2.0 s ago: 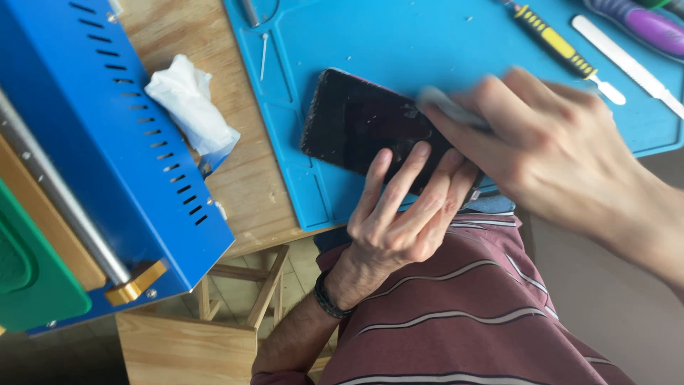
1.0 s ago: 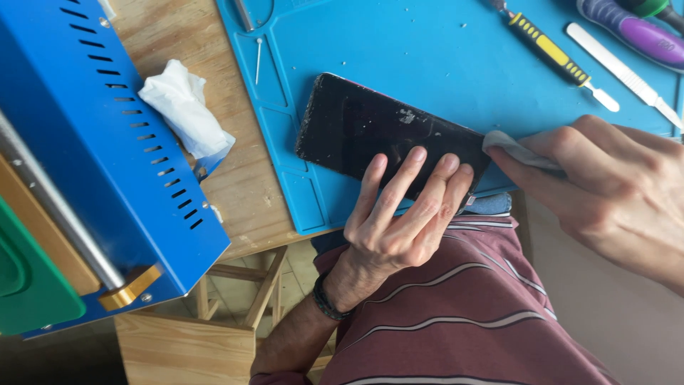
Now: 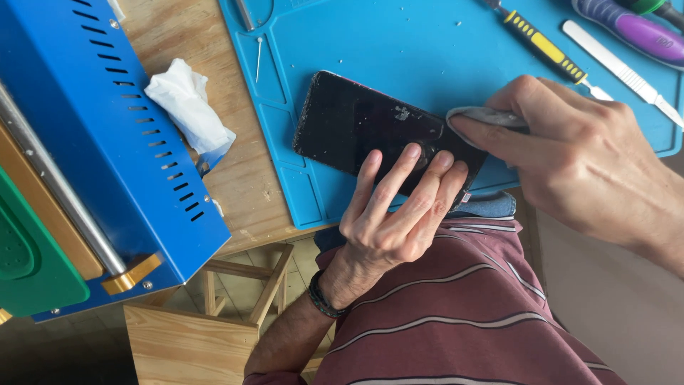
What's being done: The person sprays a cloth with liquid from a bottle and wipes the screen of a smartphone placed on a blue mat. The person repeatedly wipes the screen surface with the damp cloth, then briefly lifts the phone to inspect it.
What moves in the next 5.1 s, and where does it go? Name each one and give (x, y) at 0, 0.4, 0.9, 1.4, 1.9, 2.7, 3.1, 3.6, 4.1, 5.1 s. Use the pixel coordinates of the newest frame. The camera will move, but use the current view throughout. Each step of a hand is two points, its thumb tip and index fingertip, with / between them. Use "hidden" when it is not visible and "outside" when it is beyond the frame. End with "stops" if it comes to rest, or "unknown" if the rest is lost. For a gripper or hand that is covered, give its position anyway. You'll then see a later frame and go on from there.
black smartphone: (388, 137) (389, 139) (388, 135) (386, 135) (388, 135) (408, 145) (444, 141) (448, 139) (445, 154) (444, 162)
folded grey wiping cloth: (489, 118) (525, 126) (506, 134) (477, 124) (521, 185) (570, 160) (509, 203) (573, 144) (566, 159) (539, 122)
left hand: (465, 167)/(456, 169) (465, 165)/(457, 169) (463, 164)/(459, 167) (461, 167)/(459, 168) (462, 163)/(455, 167) (443, 120)/(343, 40) (457, 94)/(458, 45) (462, 168)/(472, 92) (507, 168)/(469, 83) (518, 184)/(466, 89)
right hand: (543, 128)/(463, 120) (556, 130)/(488, 130) (532, 138)/(476, 129) (491, 123)/(450, 118) (502, 182)/(502, 184) (541, 160)/(533, 150) (497, 217)/(474, 207) (567, 145)/(531, 136) (566, 174)/(529, 146) (546, 126)/(502, 102)

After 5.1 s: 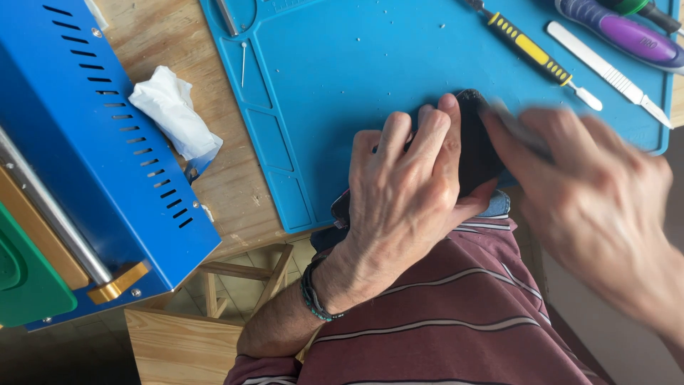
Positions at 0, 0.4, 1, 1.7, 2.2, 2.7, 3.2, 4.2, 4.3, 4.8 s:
folded grey wiping cloth: (520, 128) (496, 97) (526, 146) (524, 142) (534, 152) (496, 102) (543, 161) (513, 118) (541, 155) (515, 120)
left hand: (502, 190)/(446, 97) (495, 173)/(447, 101) (497, 176)/(448, 101) (499, 178)/(451, 98) (502, 174)/(453, 99) (514, 174)/(449, 109) (504, 174)/(451, 99) (509, 171)/(451, 99) (504, 173)/(452, 99) (505, 176)/(446, 101)
right hand: (528, 132)/(483, 108) (495, 95)/(463, 88) (529, 156)/(500, 125) (531, 147)/(499, 125) (552, 163)/(503, 135) (486, 104)/(469, 93) (543, 165)/(515, 147) (509, 115)/(484, 100) (549, 162)/(512, 138) (524, 127)/(487, 104)

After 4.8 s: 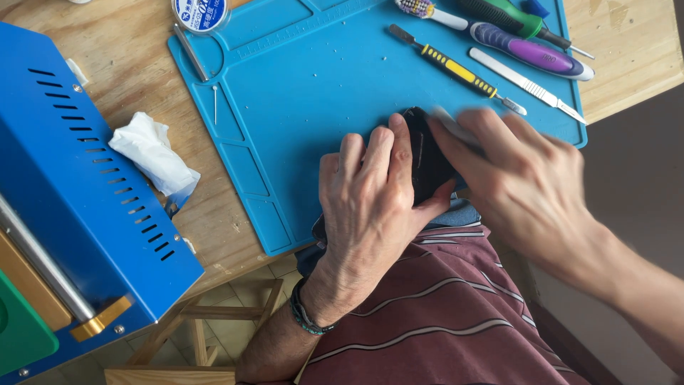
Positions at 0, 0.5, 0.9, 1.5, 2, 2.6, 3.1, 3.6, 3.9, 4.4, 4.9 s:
folded grey wiping cloth: (457, 127) (495, 158) (461, 131) (498, 179) (491, 180) (493, 150) (488, 149) (481, 146) (461, 145) (477, 156) (437, 109)
right hand: (466, 133)/(433, 116) (508, 166)/(467, 146) (469, 128)/(435, 117) (510, 190)/(471, 169) (504, 189)/(463, 168) (502, 169)/(466, 133) (497, 166)/(460, 131) (512, 161)/(455, 140) (483, 147)/(437, 139) (513, 172)/(448, 149) (442, 108)/(409, 105)

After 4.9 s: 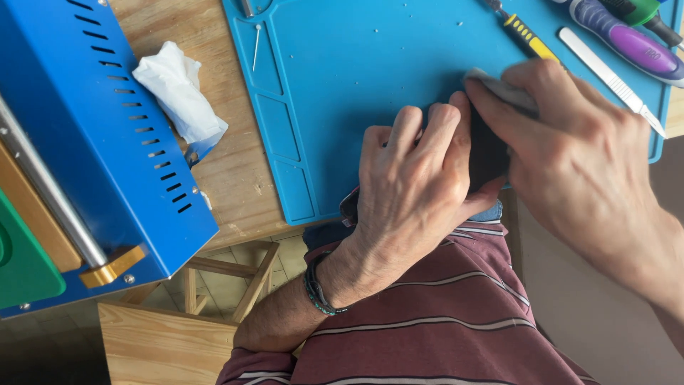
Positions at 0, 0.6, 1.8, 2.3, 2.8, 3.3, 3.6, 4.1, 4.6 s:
black smartphone: (434, 163) (434, 161) (407, 123) (409, 126) (411, 125) (406, 123) stops
folded grey wiping cloth: (504, 92) (510, 94) (526, 137) (535, 169) (536, 176) (544, 139) (542, 139) (502, 114) (534, 133)
left hand: (500, 174)/(457, 94) (498, 171)/(458, 96) (478, 149)/(483, 137) (478, 148)/(481, 138) (479, 149)/(483, 137) (477, 151)/(481, 141) stops
right hand: (511, 91)/(472, 83) (520, 100)/(477, 84) (538, 134)/(497, 115) (523, 163)/(506, 148) (522, 160)/(504, 160) (577, 170)/(506, 127) (586, 170)/(509, 127) (530, 106)/(466, 107) (568, 154)/(502, 123)

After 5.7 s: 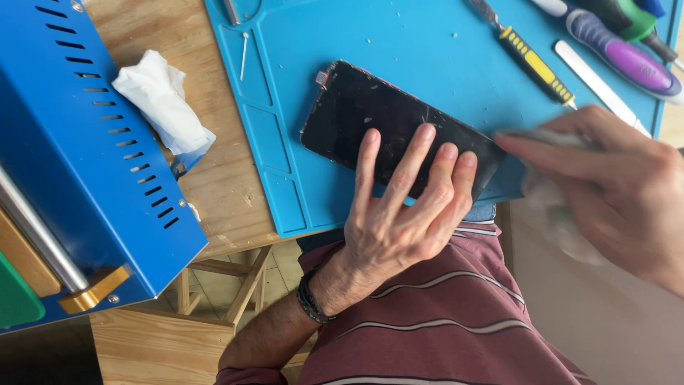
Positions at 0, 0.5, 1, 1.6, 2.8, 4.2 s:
black smartphone: (400, 136) (394, 136) (396, 136) (393, 140) (386, 139) (383, 142)
folded grey wiping cloth: (556, 144) (474, 126) (512, 141) (516, 147) (470, 114) (470, 112)
left hand: (472, 166)/(469, 157) (467, 180)/(464, 160) (471, 166)/(461, 161) (467, 167)/(457, 167) (442, 175)/(442, 170) (436, 172)/(439, 171)
right hand: (554, 157)/(505, 142) (465, 120)/(444, 120) (556, 153)/(480, 132) (544, 137)/(479, 139) (514, 118)/(434, 110) (511, 122)/(432, 112)

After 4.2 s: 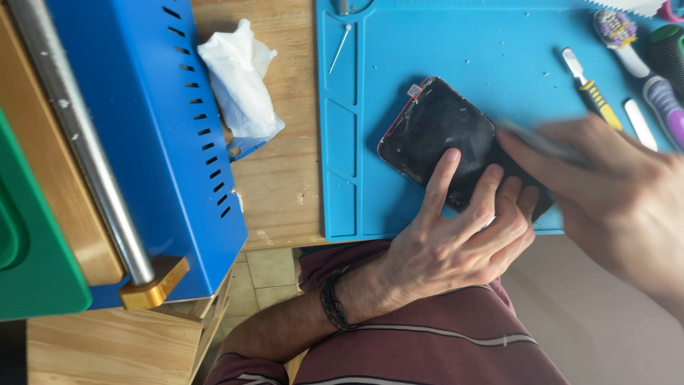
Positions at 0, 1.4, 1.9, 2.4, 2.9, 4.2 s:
folded grey wiping cloth: (545, 144) (485, 100) (494, 89) (530, 115) (485, 85) (493, 82)
left hand: (521, 199)/(519, 197) (527, 217)/(526, 203) (516, 216)/(516, 204) (518, 217)/(522, 199) (514, 216)/(519, 201) (476, 195)/(480, 178)
right hand: (581, 161)/(509, 137) (517, 105)/(448, 97) (530, 112)/(456, 86) (539, 123)/(493, 112) (526, 100)/(449, 80) (517, 95)/(453, 83)

